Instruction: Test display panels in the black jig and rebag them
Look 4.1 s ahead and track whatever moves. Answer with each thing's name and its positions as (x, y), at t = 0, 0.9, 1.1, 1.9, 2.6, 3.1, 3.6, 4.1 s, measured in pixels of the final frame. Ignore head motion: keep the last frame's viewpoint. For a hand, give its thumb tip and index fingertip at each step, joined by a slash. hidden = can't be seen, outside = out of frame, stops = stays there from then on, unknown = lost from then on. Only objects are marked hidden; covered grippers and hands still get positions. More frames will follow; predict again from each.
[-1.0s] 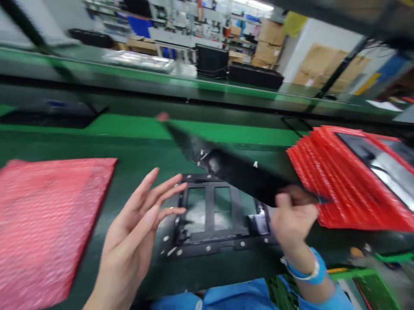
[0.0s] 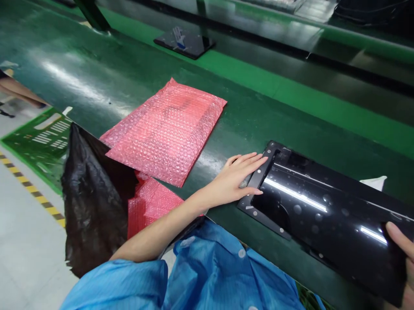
display panel with ribbon cable: (333, 220) (333, 220) (335, 221) (317, 210) (294, 192) (299, 195) (308, 194) (315, 188)
left hand: (266, 197)/(272, 159) (265, 195)/(275, 172) (263, 195)/(275, 180) (262, 187)/(272, 179) (361, 278)/(358, 252) (330, 186)/(331, 165) (353, 186)/(359, 171) (311, 127)/(286, 140)
right hand: (382, 228)/(403, 215) (387, 213)/(398, 209) (386, 216)/(393, 208) unknown

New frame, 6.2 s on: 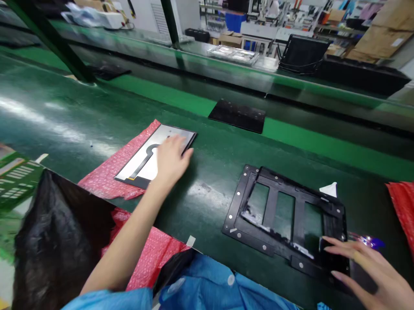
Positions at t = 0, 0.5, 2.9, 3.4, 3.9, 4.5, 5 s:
display panel with ribbon cable: (237, 115) (232, 108) (177, 100) stops
display panel with ribbon cable: (155, 156) (157, 157) (71, 267) (252, 227) (253, 201) (285, 212) (321, 221)
pink bubble wrap bag: (113, 172) (113, 172) (115, 207) hidden hidden hidden hidden
thin black plastic bezel frame: (292, 220) hidden (297, 227) (344, 225) stops
left hand: (192, 149)/(188, 140) (228, 122)/(228, 119) (67, 265)/(45, 270) (252, 213)/(230, 193) (254, 188)/(242, 170) (284, 197)/(277, 184) (245, 200)/(242, 176)

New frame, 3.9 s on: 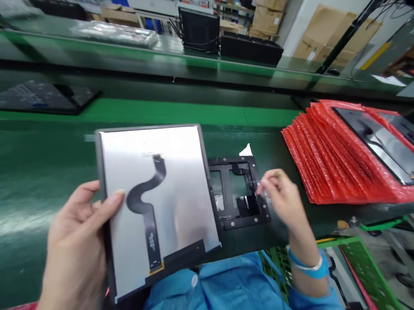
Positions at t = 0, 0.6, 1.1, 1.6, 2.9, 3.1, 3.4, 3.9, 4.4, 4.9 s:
display panel with ribbon cable: (158, 207) (184, 202) (228, 191) (201, 209) (196, 202) (206, 195) (210, 195) (209, 207) (203, 189) (192, 155)
left hand: (132, 198)/(116, 182) (168, 191)/(170, 178) (155, 209)/(153, 183) (178, 224)/(169, 189) (190, 216)/(190, 198) (251, 235)/(251, 208) (263, 232)/(262, 213) (230, 178)/(222, 165) (166, 157)/(171, 168) (125, 135)/(142, 144)
right hand: (262, 179)/(260, 184) (217, 231)/(200, 228) (261, 176)/(265, 169) (249, 182)/(255, 176) unknown

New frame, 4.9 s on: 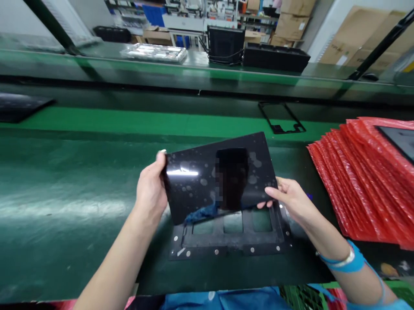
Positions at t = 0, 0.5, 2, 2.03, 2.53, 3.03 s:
display panel with ribbon cable: (220, 177) (204, 107) (188, 115) stops
stack of panels in pink bubble bags: (365, 181) (365, 181) (365, 181) (365, 181) (365, 181) (392, 186)
left hand: (159, 150)/(173, 158) (156, 153)/(168, 154) (140, 150)/(149, 147) (140, 149)/(147, 145) (410, 225)/(380, 205) (389, 199)/(373, 193)
right hand: (261, 188)/(261, 190) (235, 119)/(239, 120) (302, 241)/(293, 226) (315, 240)/(308, 226) outside outside

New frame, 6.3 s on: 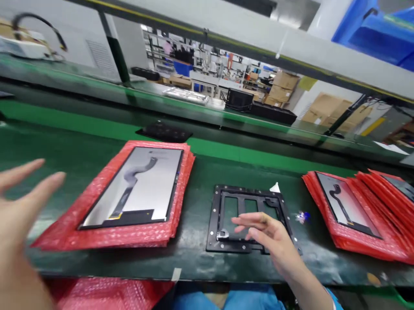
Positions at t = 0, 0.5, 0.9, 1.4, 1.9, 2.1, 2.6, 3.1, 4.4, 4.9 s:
display panel with ribbon cable: (137, 186) (161, 183) (153, 152) (272, 204) (275, 199) (264, 194) (266, 199) (284, 213) (263, 219) (263, 218)
thin black plastic bezel frame: (251, 217) (251, 217) (258, 219) (287, 207) (287, 207) (287, 207) (287, 207) (287, 207) hidden hidden
right hand: (247, 229)/(238, 219) (312, 248)/(304, 242) (297, 236)/(288, 234) (284, 211)/(280, 208) (292, 208)/(291, 212) (309, 213)/(308, 215) (282, 233)/(272, 223) (299, 208)/(293, 200) (288, 206)/(287, 203) (288, 207)/(290, 203)

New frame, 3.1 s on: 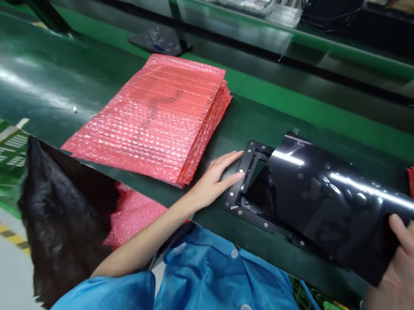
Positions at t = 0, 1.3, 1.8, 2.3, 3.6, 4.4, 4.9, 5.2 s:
display panel with ribbon cable: (340, 207) (304, 205) (303, 202) (292, 195) (333, 196) (324, 156) (342, 139) (317, 103)
left hand: (244, 175)/(246, 154) (248, 193)/(258, 178) (247, 192)/(257, 178) (268, 206)/(271, 185) (322, 161)/(326, 148) (258, 115)/(247, 125) (295, 150)/(284, 146) (257, 116)/(255, 116)
right hand: (377, 212)/(368, 195) (355, 202)/(354, 196) (349, 201)/(356, 195) (349, 180)/(355, 203) (379, 173)/(352, 190) (349, 189)/(331, 190) (370, 177)/(355, 182) (357, 136)/(355, 139)

